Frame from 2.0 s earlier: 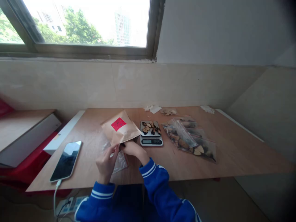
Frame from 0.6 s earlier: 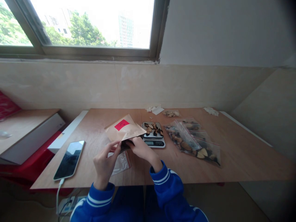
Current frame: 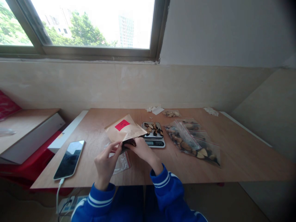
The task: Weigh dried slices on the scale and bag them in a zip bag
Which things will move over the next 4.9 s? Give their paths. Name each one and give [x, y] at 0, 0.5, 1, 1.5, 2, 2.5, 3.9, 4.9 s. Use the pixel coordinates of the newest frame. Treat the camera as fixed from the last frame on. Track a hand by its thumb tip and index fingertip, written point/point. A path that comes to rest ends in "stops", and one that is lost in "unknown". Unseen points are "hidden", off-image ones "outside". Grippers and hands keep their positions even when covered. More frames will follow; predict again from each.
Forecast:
brown kraft paper pouch with red label: [125, 129] [123, 128] [125, 126] [125, 125] [125, 125] stops
handful of dried slices: [131, 142] [143, 138] [161, 140] [162, 140] [169, 139] [163, 123] [158, 129] hidden
single dried slice: hidden hidden hidden [162, 146] [149, 163] stops
left hand: [121, 145]/[120, 143] [120, 143]/[118, 141] [121, 140]/[119, 137] [122, 140]/[119, 137] [122, 140]/[119, 137] [119, 140]/[116, 137] [120, 140]/[117, 137] [123, 138]/[120, 136]
right hand: [125, 144]/[123, 142] [141, 132]/[135, 135] [163, 135]/[165, 135] [162, 140]/[163, 133] [167, 139]/[169, 137] [159, 122]/[160, 120] [156, 132]/[158, 127] [148, 160]/[145, 154]

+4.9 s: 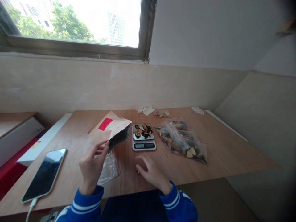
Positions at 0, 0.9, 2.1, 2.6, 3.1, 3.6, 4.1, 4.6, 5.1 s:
brown kraft paper pouch with red label: [110, 128] [116, 135] [106, 117] stops
clear zip bag with red seal: [108, 168] [108, 168] [108, 164] [122, 136] [129, 140] [127, 138] [132, 139] stops
left hand: [109, 145]/[106, 142] [106, 138]/[104, 137] [97, 120]/[87, 111] [130, 144]/[129, 151] [117, 141]/[117, 153] [125, 130]/[126, 138] [130, 137]/[129, 147] [129, 137]/[130, 147] [127, 137]/[126, 146]
right hand: [138, 165]/[135, 160] [125, 139]/[119, 136] [118, 158]/[117, 159] [134, 148]/[129, 148] [144, 141]/[145, 140] [145, 134]/[150, 128] [151, 135]/[149, 133] [151, 131]/[150, 128] [142, 129]/[143, 126]

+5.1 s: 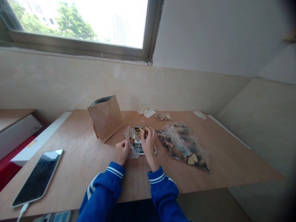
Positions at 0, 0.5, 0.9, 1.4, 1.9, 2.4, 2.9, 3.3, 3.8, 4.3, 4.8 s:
clear zip bag with red seal: [132, 142] [131, 141] [130, 141] [130, 142] [128, 141] [128, 141] [127, 141] [128, 142] [128, 140] [116, 139] [123, 139]
pile of dried slices: [142, 133] [144, 133] [145, 132] [138, 141] [131, 145] [132, 146] [131, 146] [131, 146] [132, 142] [115, 137] [124, 140]
left hand: [127, 140]/[126, 149] [126, 139]/[127, 149] [126, 139]/[127, 150] [127, 138]/[127, 149] [123, 138]/[125, 149] [124, 139]/[126, 150] [124, 139]/[125, 149] [125, 138]/[127, 149] [123, 137]/[125, 148] [112, 136]/[114, 142] [118, 136]/[120, 146]
right hand: [143, 132]/[144, 129] [144, 136]/[146, 131] [152, 136]/[150, 131] [135, 140]/[133, 135] [139, 139]/[134, 136] [141, 138]/[140, 134] [145, 135]/[143, 135] [142, 131]/[141, 128] [142, 131]/[142, 126] [144, 129]/[143, 126] [146, 128]/[145, 124]

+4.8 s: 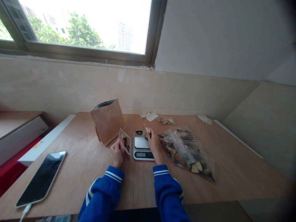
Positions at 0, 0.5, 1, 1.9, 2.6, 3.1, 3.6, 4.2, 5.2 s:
clear zip bag with red seal: [125, 143] [132, 148] [133, 152] [132, 150] [132, 150] [132, 150] [132, 150] [132, 151] [140, 159]
pile of dried slices: [125, 144] [132, 155] [133, 157] [132, 157] [132, 157] [132, 157] [132, 157] [132, 157] [140, 162]
left hand: [119, 139]/[121, 149] [127, 142]/[127, 154] [127, 143]/[128, 154] [126, 143]/[127, 154] [126, 143]/[127, 155] [126, 143]/[126, 155] [125, 143]/[127, 155] [124, 145]/[126, 156] [120, 141]/[127, 144]
right hand: [148, 132]/[147, 128] [144, 129]/[144, 124] [128, 137]/[125, 132] [134, 134]/[129, 131] [142, 131]/[137, 132] [139, 135]/[137, 134] [133, 132]/[130, 131] [134, 148]/[137, 138] [156, 153]/[151, 153]

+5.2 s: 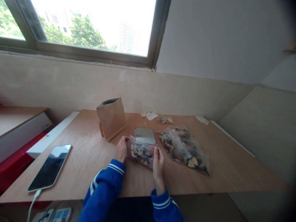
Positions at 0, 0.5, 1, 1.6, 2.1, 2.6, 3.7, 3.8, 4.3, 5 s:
left hand: [123, 137]/[129, 140] [131, 141]/[132, 144] [132, 141]/[131, 143] [131, 142]/[131, 144] [132, 143]/[133, 144] [133, 144]/[133, 146] [134, 144]/[134, 145] [134, 145]/[135, 146] [136, 147]/[135, 147] [139, 148]/[138, 148]
right hand: [156, 148]/[151, 148] [158, 152]/[154, 150] [158, 151]/[155, 150] [158, 152]/[156, 151] [160, 152]/[157, 152] [156, 151]/[155, 151] [154, 151]/[153, 150] [153, 151]/[153, 151] [154, 152]/[153, 151] [151, 152]/[150, 151]

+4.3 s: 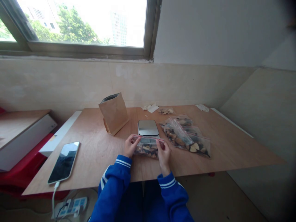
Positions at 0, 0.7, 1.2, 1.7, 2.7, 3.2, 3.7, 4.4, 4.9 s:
clear zip bag with red seal: [147, 147] [147, 148] [147, 148] [147, 148] [146, 151] [146, 151] [145, 150] [155, 149] [156, 148]
pile of dried slices: [147, 150] [147, 151] [147, 152] [147, 152] [146, 153] [146, 154] [145, 152] [155, 153] [156, 152]
left hand: [140, 138]/[139, 138] [143, 139]/[142, 140] [143, 140]/[142, 141] [144, 141]/[144, 141] [147, 144]/[146, 144] [146, 143]/[146, 144] [136, 135]/[144, 144] [86, 144]/[71, 144] [78, 152]/[57, 157]
right hand: [158, 141]/[157, 140] [155, 141]/[154, 141] [155, 142]/[155, 141] [152, 142]/[151, 142] [149, 145]/[148, 145] [149, 144]/[149, 144] [153, 142]/[149, 144] [169, 144]/[165, 149] [170, 145]/[166, 148]

